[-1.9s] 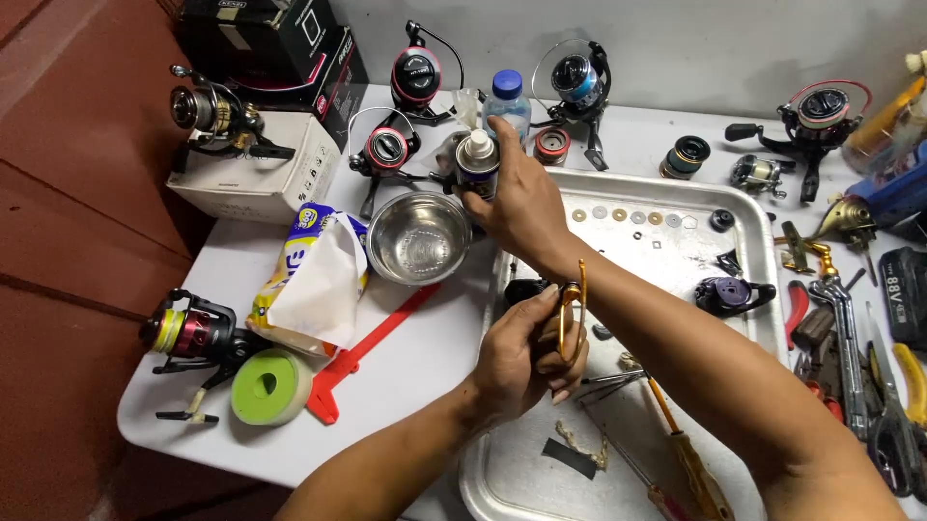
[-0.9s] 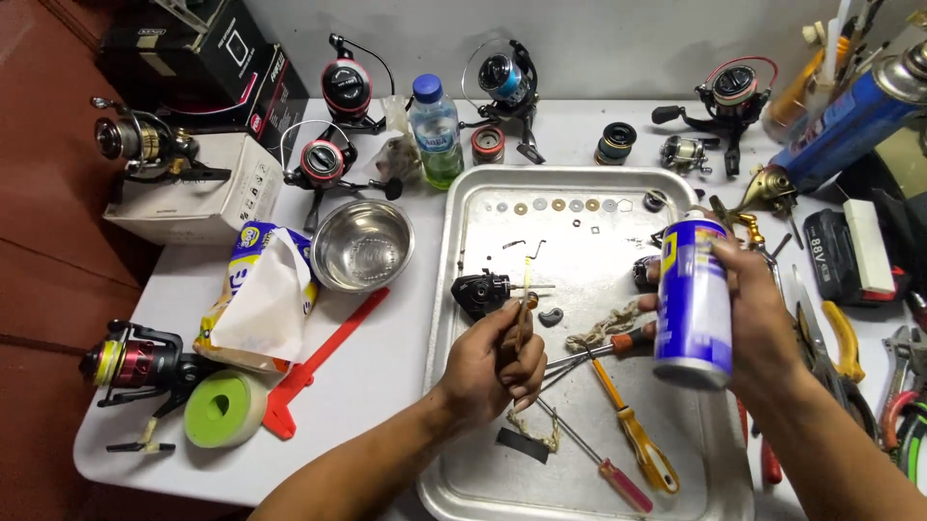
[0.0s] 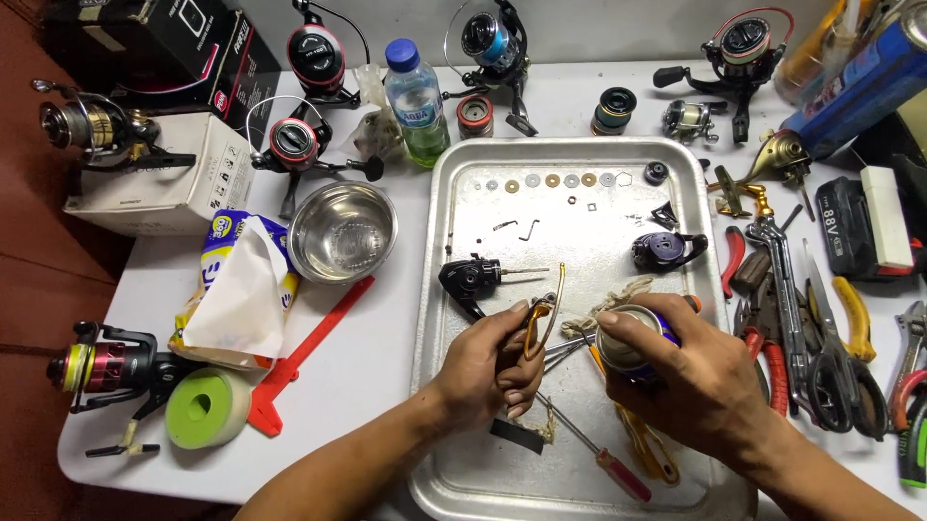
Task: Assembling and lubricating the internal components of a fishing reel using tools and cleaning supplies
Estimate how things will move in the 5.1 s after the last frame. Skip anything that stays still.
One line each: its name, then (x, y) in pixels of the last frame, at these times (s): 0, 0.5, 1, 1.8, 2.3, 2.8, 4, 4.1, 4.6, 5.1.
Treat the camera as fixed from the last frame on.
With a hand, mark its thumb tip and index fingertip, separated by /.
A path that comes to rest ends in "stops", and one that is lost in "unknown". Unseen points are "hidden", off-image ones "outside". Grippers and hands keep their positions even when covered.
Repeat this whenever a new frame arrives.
blue and white lubricant spray can: (634, 344) (634, 343) (634, 343) (635, 344) (637, 344) (655, 323) (661, 353) stops
gold bail wire with black arm: (545, 318) (546, 320) (546, 321) (549, 322) (546, 323) (563, 371) (549, 344) stops
left hand: (525, 304)/(513, 358) (527, 305)/(516, 361) (527, 303)/(511, 362) (530, 304)/(510, 362) (523, 301)/(522, 360) (528, 305)/(501, 347) (543, 345)/(505, 343) stops
right hand: (606, 373)/(613, 317) (613, 366)/(608, 313) (616, 362)/(606, 314) (617, 364)/(610, 317) (619, 365)/(613, 314) (624, 340)/(646, 272) (630, 383)/(633, 307) (630, 381)/(634, 309) (628, 382)/(631, 309) (636, 379)/(642, 304)

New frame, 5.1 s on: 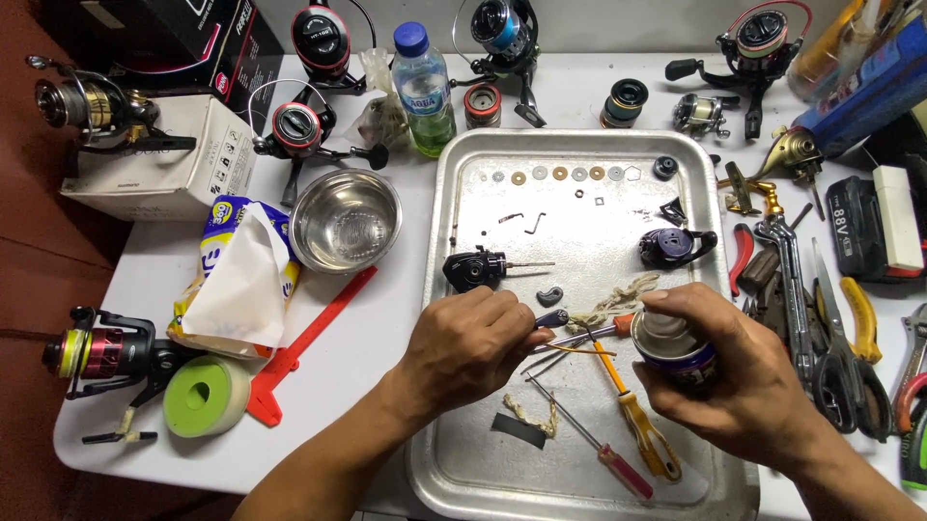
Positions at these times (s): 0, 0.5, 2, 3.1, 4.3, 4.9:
blue and white lubricant spray can: (672, 346) (668, 349) (669, 346) (666, 350) (389, 141) (395, 155)
gold bail wire with black arm: (559, 337) (561, 339) (563, 340) (562, 342) (481, 308) (490, 304)
left hand: (550, 338)/(516, 338) (553, 339)/(519, 339) (549, 341)/(517, 339) (549, 341)/(520, 340) (473, 291)/(453, 291) (473, 284)/(463, 297)
right hand: (644, 376)/(654, 301) (637, 376)/(646, 307) (639, 375)/(649, 302) (638, 381)/(643, 306) (377, 161)/(373, 79) (420, 148)/(422, 102)

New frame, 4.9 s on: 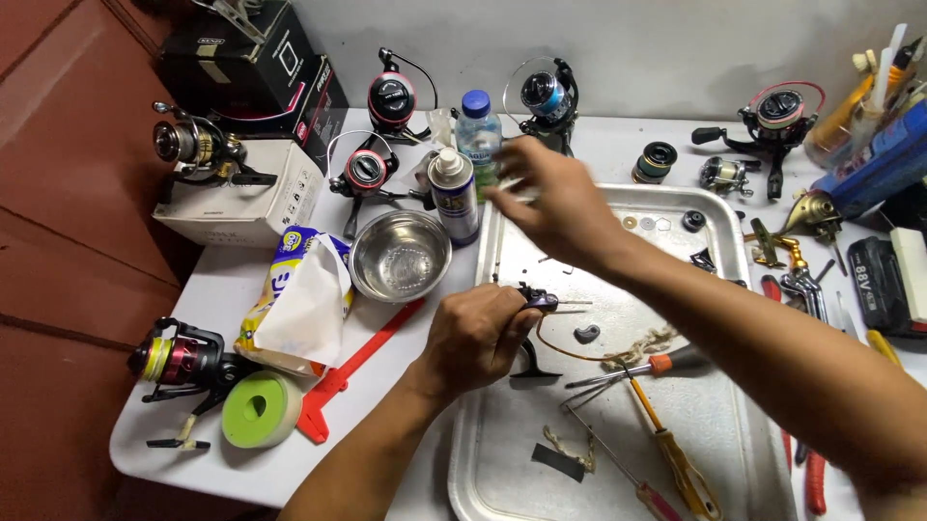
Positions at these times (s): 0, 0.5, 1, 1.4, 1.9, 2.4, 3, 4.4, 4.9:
gold bail wire with black arm: (547, 333) (611, 371) (613, 369) (618, 380) (604, 375) (595, 366) (583, 359) stops
left hand: (536, 313)/(520, 326) (606, 359)/(588, 367) (612, 373)/(584, 388) (620, 397)/(584, 401) (597, 366)/(568, 390) (572, 341)/(541, 374) (568, 340)/(539, 369) (569, 339)/(546, 364) (570, 338)/(545, 364)
right hand: (486, 195)/(490, 157) (633, 379)/(593, 386) (619, 368)/(609, 377) (628, 383)/(619, 402) (620, 388)/(584, 376) (632, 404)/(616, 380) (634, 386)/(619, 376) (625, 398)/(626, 400) (633, 385)/(630, 392)

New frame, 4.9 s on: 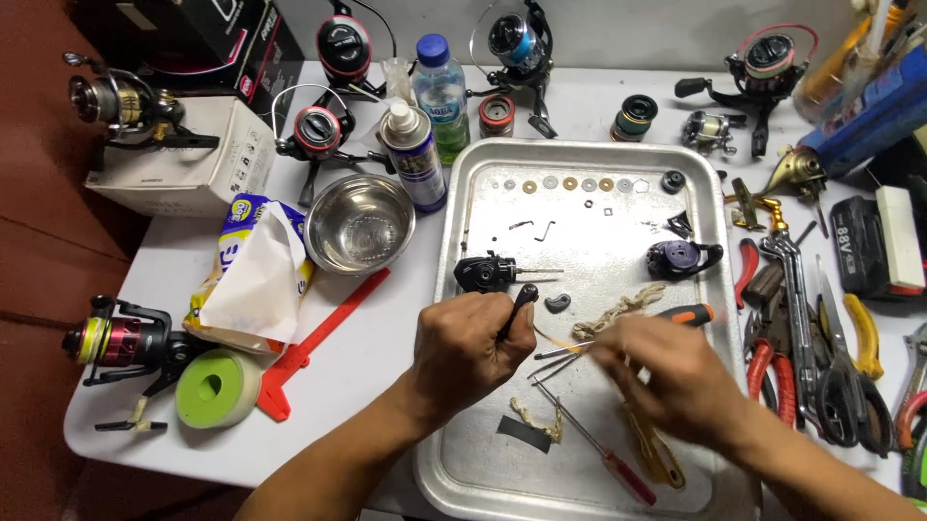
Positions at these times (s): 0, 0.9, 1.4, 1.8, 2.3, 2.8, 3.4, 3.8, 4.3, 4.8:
gold bail wire with black arm: (547, 336) (548, 332) (548, 343) (549, 341) (557, 338) (564, 341) (565, 346) (560, 353) (553, 347) (552, 343)
left hand: (529, 310)/(503, 337) (531, 312)/(505, 339) (530, 311)/(504, 341) (530, 312)/(503, 342) (541, 326)/(511, 355) (553, 347)/(512, 375) (550, 349)/(507, 382) (544, 338)/(503, 367) (534, 324)/(500, 353) (531, 313)/(502, 345)
right hand: (596, 356)/(594, 363) (605, 336)/(598, 350) (590, 374)/(591, 368) (593, 368)/(586, 367) (596, 340)/(583, 351) (593, 345)/(587, 344) (583, 354)/(591, 342) (586, 371)/(589, 360) (595, 372)/(598, 373) (602, 359)/(602, 369)

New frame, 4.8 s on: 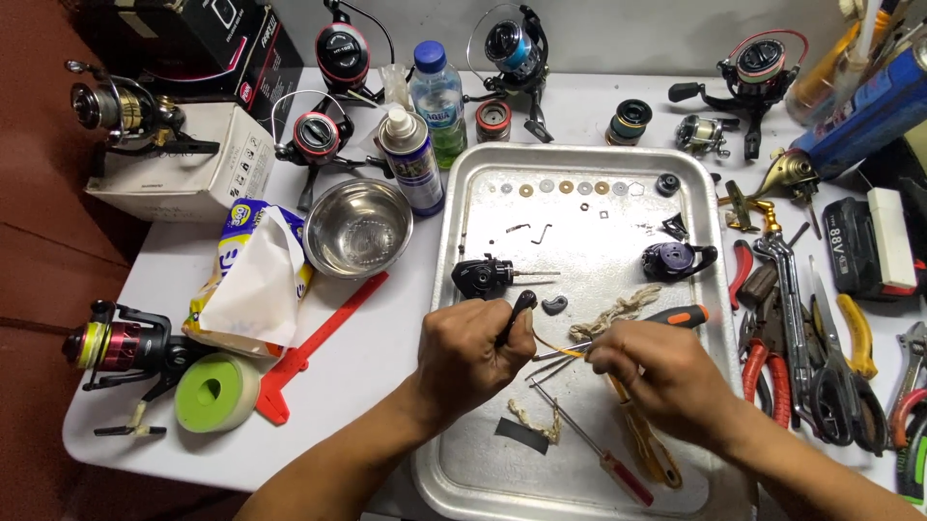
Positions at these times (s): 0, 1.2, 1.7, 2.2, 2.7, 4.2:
right hand: (597, 358)/(597, 368) (600, 351)/(596, 369) (592, 367)/(593, 373) (606, 350)/(601, 368) (590, 383)/(597, 382) (591, 361)/(593, 356)

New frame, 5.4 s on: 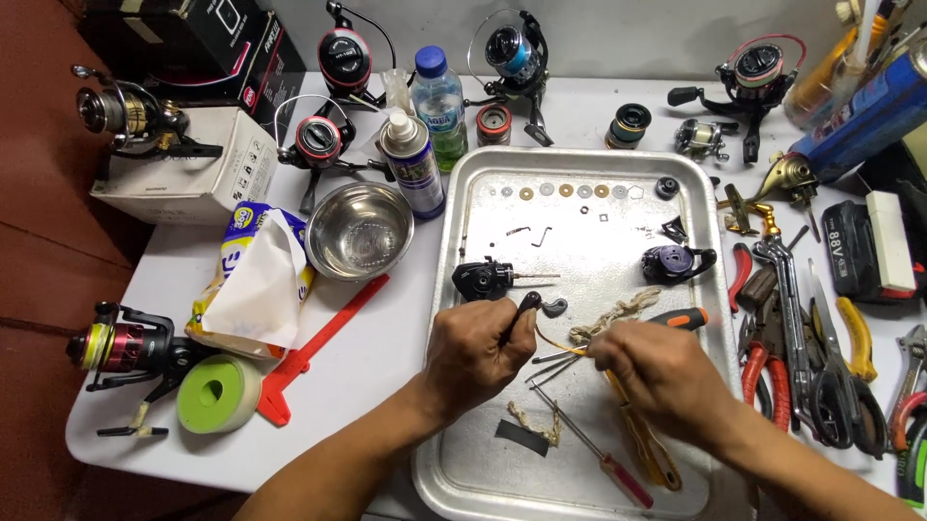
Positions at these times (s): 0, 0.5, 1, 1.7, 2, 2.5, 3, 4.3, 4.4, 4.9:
right hand: (601, 351)/(598, 364) (584, 379)/(591, 373) (605, 348)/(601, 371) (598, 364)/(597, 371) (592, 367)/(592, 364) (596, 359)/(600, 370) (603, 349)/(594, 367) (597, 359)/(597, 376) (604, 338)/(595, 362) (593, 365)/(594, 369)

